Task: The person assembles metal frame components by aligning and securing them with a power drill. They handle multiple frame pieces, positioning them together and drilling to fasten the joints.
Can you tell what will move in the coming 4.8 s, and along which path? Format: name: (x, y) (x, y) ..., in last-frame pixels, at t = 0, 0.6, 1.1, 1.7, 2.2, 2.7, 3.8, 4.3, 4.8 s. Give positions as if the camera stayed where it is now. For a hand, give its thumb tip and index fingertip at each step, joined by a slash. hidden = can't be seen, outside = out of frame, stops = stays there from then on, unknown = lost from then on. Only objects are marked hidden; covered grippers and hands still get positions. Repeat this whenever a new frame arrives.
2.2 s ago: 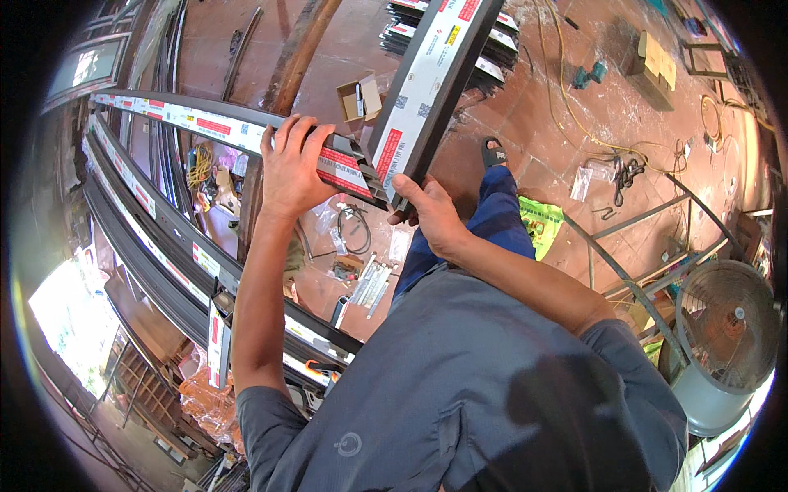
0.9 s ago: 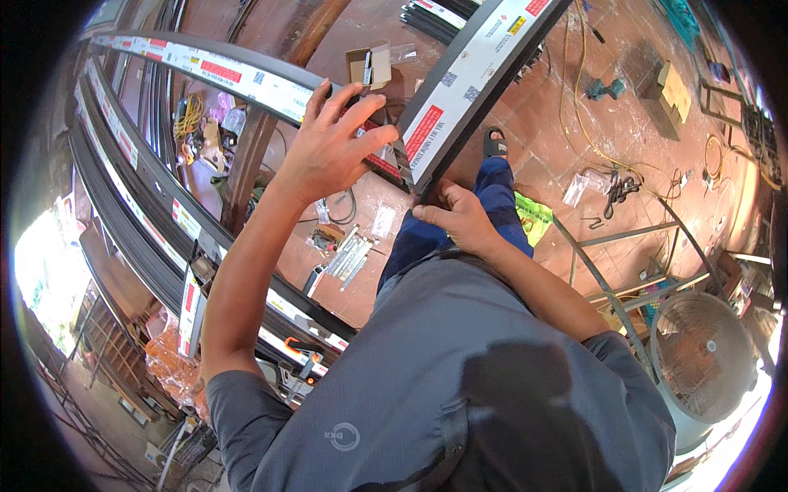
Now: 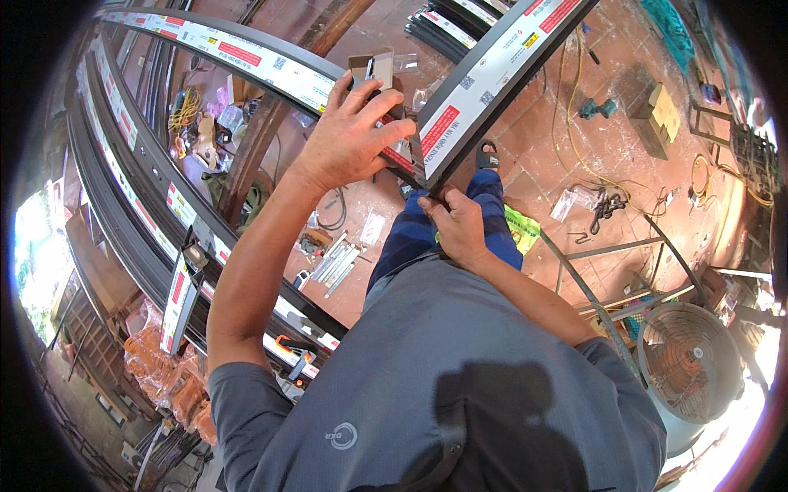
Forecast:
long aluminium profile with white label film: (249, 57) (243, 58) (242, 56) (241, 56) (242, 56) (237, 54) (223, 47) (224, 24) (224, 20)
short aluminium profile with white label film: (499, 68) (508, 61) (510, 58) (510, 58) (512, 60) (508, 57) (506, 58) (491, 52) (499, 48)
left hand: (385, 148)/(404, 132) (382, 146)/(412, 129) (383, 148)/(414, 129) (383, 146)/(414, 129) (386, 144)/(417, 127) (384, 146)/(411, 129) (381, 148)/(410, 130) (371, 155)/(390, 139) (372, 160)/(391, 143)
right hand: (424, 201)/(428, 198) (438, 186)/(446, 199) (456, 172)/(461, 180) (457, 169)/(462, 181) (461, 164)/(462, 171) (426, 193)/(425, 185) (435, 190)/(434, 201) outside outside

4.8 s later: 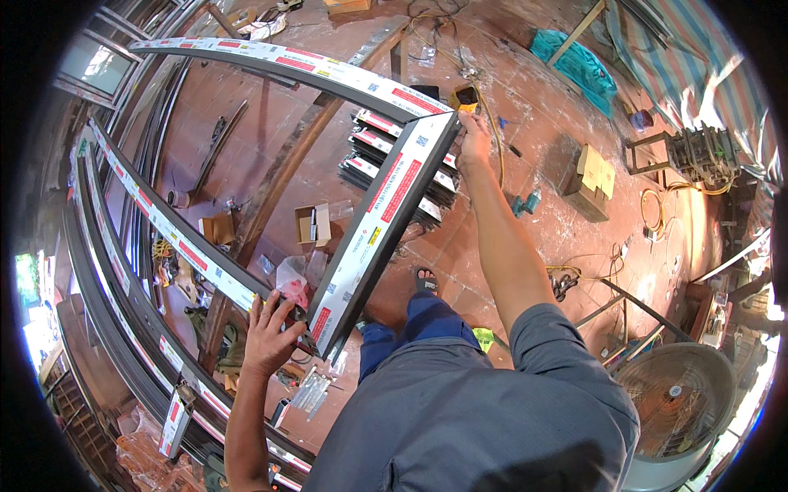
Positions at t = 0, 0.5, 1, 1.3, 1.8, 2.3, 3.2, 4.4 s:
long aluminium profile with white label film: (176, 236) (175, 241) (188, 246) (191, 238) (203, 250) (204, 244) (197, 246) (200, 255)
short aluminium profile with white label film: (384, 215) (385, 223) (385, 238) (386, 239) (394, 241) (391, 233) (381, 225) (378, 231)
long aluminium profile with white label film: (289, 64) (290, 67) (359, 128) (376, 132) (376, 135) (341, 151) hidden hidden
left hand: (294, 336)/(300, 327) (295, 333)/(303, 325) (190, 258)/(172, 261) (189, 216)/(191, 222) (199, 226)/(193, 229) (197, 223)/(190, 227) (221, 255)/(197, 258) (236, 286)/(254, 267)
right hand: (462, 112)/(462, 117) (471, 110)/(463, 113) (355, 322)/(342, 311) (345, 325)/(339, 310) (353, 321)/(346, 308) (358, 342)/(367, 347) (363, 320)/(367, 320) (375, 292)/(359, 283)

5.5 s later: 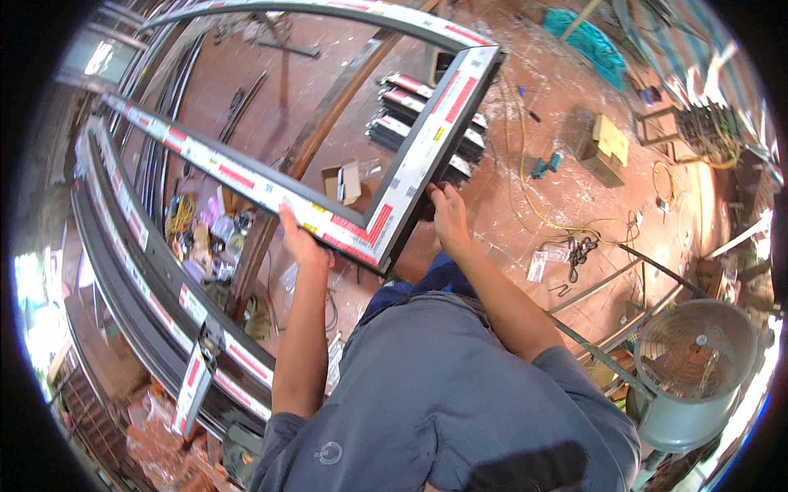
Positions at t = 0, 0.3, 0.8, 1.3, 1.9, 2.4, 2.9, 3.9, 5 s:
long aluminium profile with white label film: (228, 170) (218, 153) (238, 88) (253, 66) (312, 26) (315, 22) (312, 20) (340, 8) (401, 11)
short aluminium profile with white label film: (431, 148) (434, 142) (431, 146) (433, 146) (453, 116) (454, 118) (455, 107) (456, 103) (464, 101)
long aluminium profile with white label film: (345, 7) outside (353, 10) (357, 12) outside outside outside outside outside
left hand: (280, 206)/(300, 195) (278, 214)/(290, 203) (284, 213)/(249, 227) (292, 187)/(251, 191) (418, 20)/(404, 21) (417, 19)/(400, 21) (421, 18)/(405, 22) (495, 61)/(490, 60) (483, 66)/(481, 66)
right hand: (433, 188)/(425, 187) (476, 109)/(468, 117) (495, 80)/(500, 88) (488, 89)/(490, 99) (484, 92)/(476, 100) (523, 102)/(501, 104) (493, 82)/(494, 90) (483, 84)/(490, 91) (480, 77)/(483, 86)

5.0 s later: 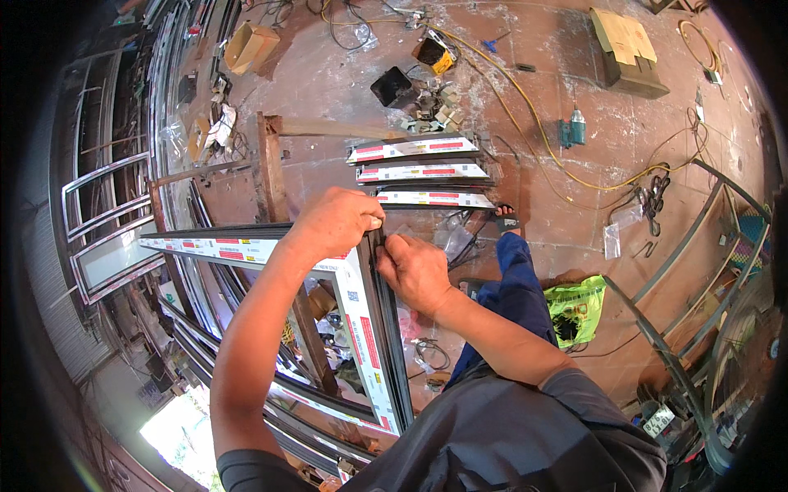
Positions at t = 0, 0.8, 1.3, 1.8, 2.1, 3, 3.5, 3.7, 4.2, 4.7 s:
long aluminium profile with white label film: (252, 369) (249, 379) (268, 390) (286, 372) (292, 366) (294, 377) (284, 379) (286, 380) (285, 384) (275, 391)
short aluminium profile with white label film: (372, 344) (371, 347) (391, 333) (415, 331) (416, 331) (409, 356) (393, 368) (390, 367) (388, 377) (389, 376)
long aluminium profile with white label film: (234, 248) (235, 251) (241, 234) (223, 235) (223, 229) (213, 265) (193, 290) (196, 290) (197, 301) (239, 270)
left hand: (374, 224)/(374, 218) (373, 221)/(374, 216) (309, 391)/(306, 387) (420, 416)/(413, 390) (418, 410)/(411, 392) (412, 427)/(406, 409) (395, 425)/(396, 412) (398, 420)/(397, 408) (396, 422)/(394, 413) (529, 393)/(533, 387)
right hand: (379, 253)/(393, 254) (384, 224)/(390, 232) (395, 186)/(388, 189) (397, 148)/(384, 157) (392, 145)/(382, 160) (406, 171)/(393, 185) (348, 211)/(351, 209) (348, 223)/(352, 217) (355, 243)/(355, 232) (577, 221)/(584, 217)

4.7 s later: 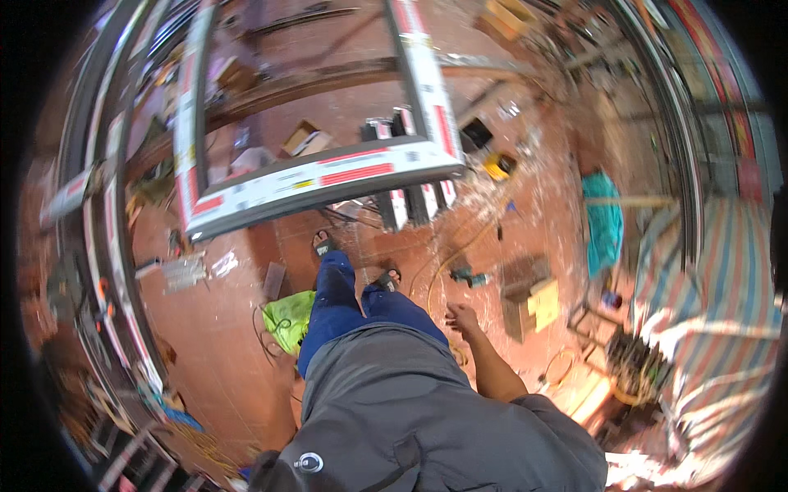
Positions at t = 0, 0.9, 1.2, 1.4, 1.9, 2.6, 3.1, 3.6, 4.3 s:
teal cordless drill: (468, 276) (468, 276) (468, 276) (468, 276) (471, 282) (494, 278) (546, 251) (591, 203) (544, 206)
handful of small screws: hidden hidden hidden hidden hidden (503, 166) (549, 162) (549, 173) (490, 192)
left hand: (276, 341)/(278, 341) (450, 231)/(445, 232) (491, 197)/(480, 198) (505, 179)/(502, 175) (489, 165)/(485, 165) (506, 164)/(506, 167) (549, 155)/(551, 159) (547, 155)/(549, 163) (473, 174)/(478, 182)
right hand: (448, 301)/(447, 306) (481, 289)/(476, 293) (462, 312)/(463, 311) (464, 309)/(467, 305) (449, 291)/(455, 286) (479, 289)/(480, 295) (523, 266)/(529, 260) (571, 219)/(567, 201) (525, 236)/(520, 221)

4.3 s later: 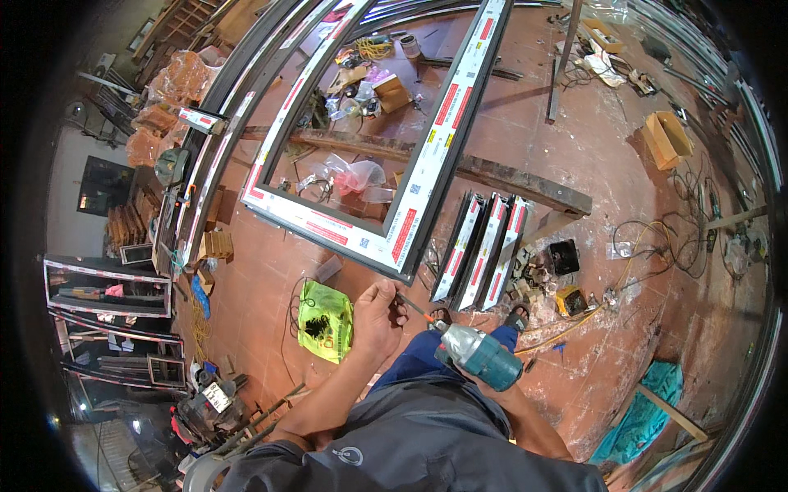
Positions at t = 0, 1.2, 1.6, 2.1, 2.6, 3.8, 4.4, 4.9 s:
teal cordless drill: (480, 357) (515, 295) (510, 287) (513, 303) (503, 298) (518, 241) (506, 275) (517, 299)
handful of small screws: (398, 303) hidden hidden (396, 314) (363, 299) hidden hidden (377, 297)
left hand: (385, 277)/(396, 288) (363, 257)/(390, 267) (361, 253)/(391, 264) (362, 290)/(396, 301) (346, 280)/(366, 283) (368, 258)/(393, 271) (357, 262)/(386, 273) (360, 285)/(378, 287)
right hand: (458, 371)/(462, 355) (465, 326)/(468, 297) (460, 319)/(461, 292) (474, 341)/(469, 312) (470, 328)/(467, 313) (471, 279)/(465, 262) (459, 301)/(460, 276) (479, 336)/(477, 311)

